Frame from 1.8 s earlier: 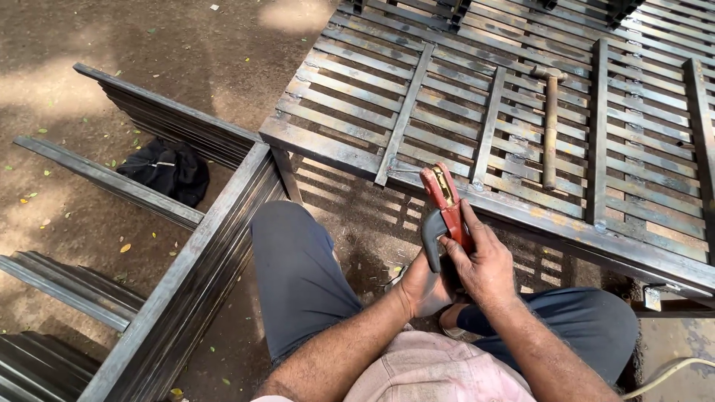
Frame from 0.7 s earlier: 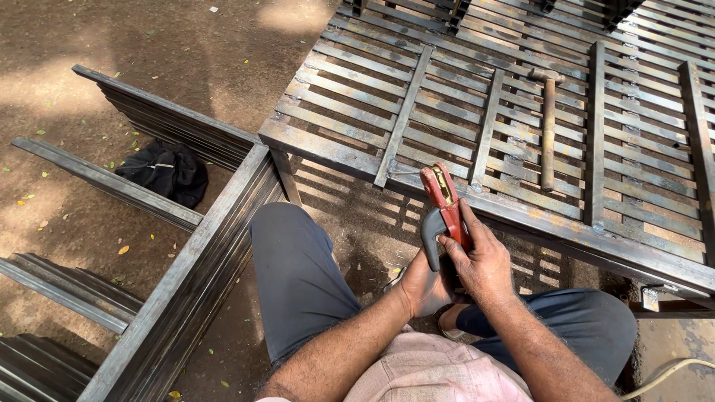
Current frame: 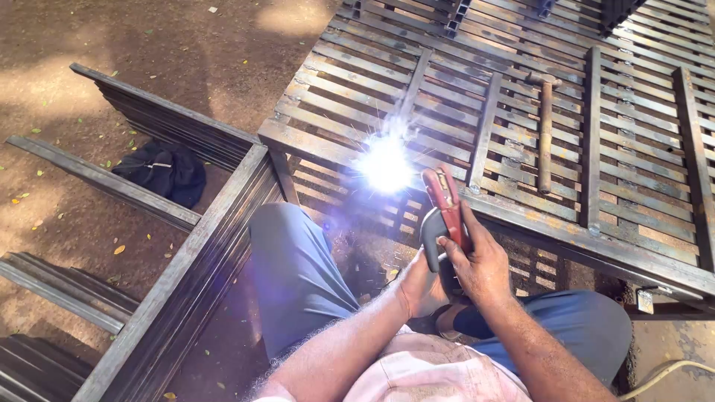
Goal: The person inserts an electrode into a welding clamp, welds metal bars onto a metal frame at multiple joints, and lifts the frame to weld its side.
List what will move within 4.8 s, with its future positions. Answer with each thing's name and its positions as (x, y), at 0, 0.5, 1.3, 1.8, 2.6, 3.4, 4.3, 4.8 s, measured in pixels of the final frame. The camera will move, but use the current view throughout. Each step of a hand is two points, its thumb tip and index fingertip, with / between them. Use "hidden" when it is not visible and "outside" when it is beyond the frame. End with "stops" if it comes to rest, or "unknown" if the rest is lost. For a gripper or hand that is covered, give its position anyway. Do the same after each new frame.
left hand: (437, 232)/(474, 243) (439, 230)/(480, 247) (438, 230)/(478, 250) (439, 231)/(479, 245) (434, 228)/(478, 249) (433, 230)/(473, 243) (440, 232)/(470, 234) (410, 233)/(461, 235)

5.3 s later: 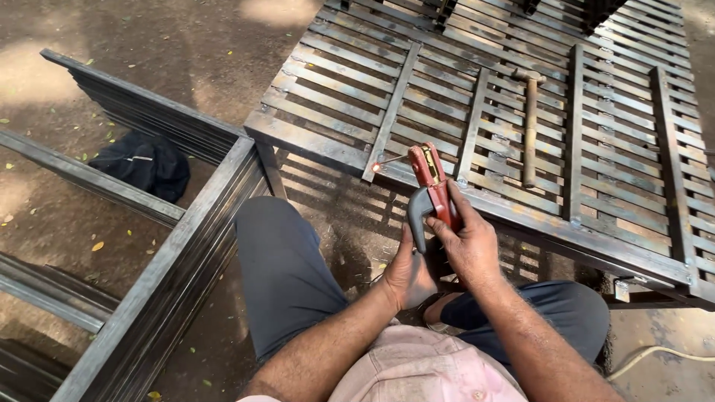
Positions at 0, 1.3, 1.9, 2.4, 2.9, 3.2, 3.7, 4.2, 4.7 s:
red welding electrode holder with electrode: (437, 198) (433, 201) (415, 215) (460, 219) outside outside outside outside outside
left hand: (399, 226)/(455, 225) (397, 226)/(451, 229) (403, 232)/(434, 229) (423, 245)/(446, 252) (670, 294)/(661, 303) outside (684, 338)/(674, 329) (679, 350)/(672, 351) (675, 353)/(663, 350)
right hand: (427, 222)/(450, 181) (424, 225)/(449, 183) (413, 236)/(427, 203) (439, 272)/(488, 207) outside outside outside outside outside

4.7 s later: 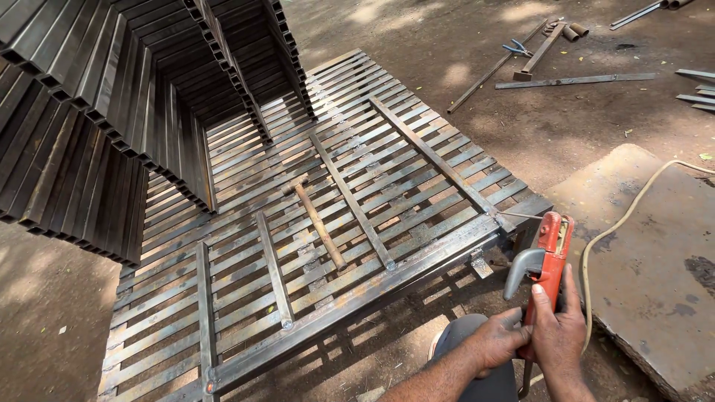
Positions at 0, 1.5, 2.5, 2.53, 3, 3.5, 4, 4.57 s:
red welding electrode holder with electrode: (547, 270) (561, 265) (559, 267) stops
left hand: (537, 326)/(540, 320) (546, 331)/(551, 316) (547, 333)/(550, 316) (547, 333)/(550, 316) (544, 335)/(546, 315) (545, 330)/(542, 310) (543, 330)/(544, 314) (543, 331)/(539, 305)
right hand: (537, 287)/(568, 266) (547, 287)/(583, 263) (546, 288)/(582, 264) stops

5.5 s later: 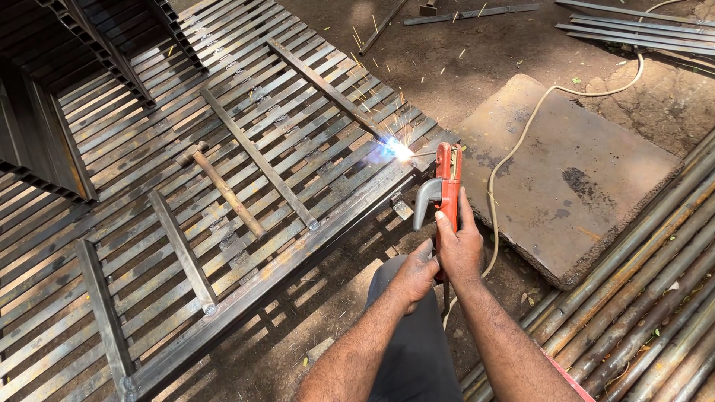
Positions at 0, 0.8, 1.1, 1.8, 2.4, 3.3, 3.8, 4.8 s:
left hand: (446, 254)/(445, 237) (443, 250)/(443, 236) (443, 249)/(443, 236) (441, 248)/(439, 232) (443, 243)/(446, 228) (446, 247)/(439, 222) (445, 263)/(441, 225) (447, 257)/(448, 229)

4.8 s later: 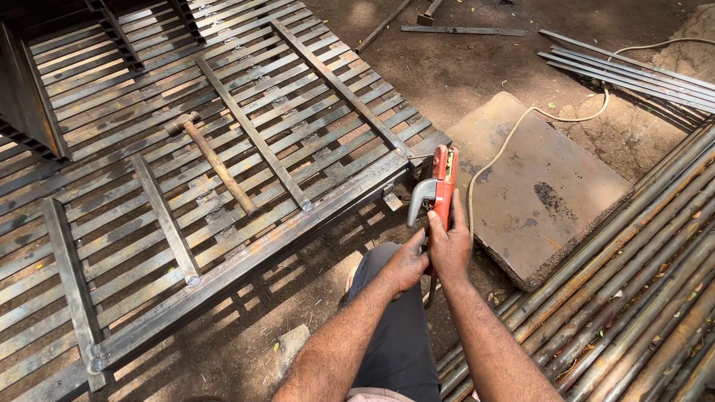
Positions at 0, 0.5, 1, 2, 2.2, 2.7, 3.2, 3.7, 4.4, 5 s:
left hand: (436, 252)/(437, 226) (434, 252)/(433, 223) (432, 254)/(429, 222) (432, 252)/(430, 221) (436, 251)/(432, 223) (438, 248)/(433, 222) (434, 251)/(433, 222) (440, 247)/(437, 223) (436, 245)/(439, 244) (433, 246)/(434, 225)

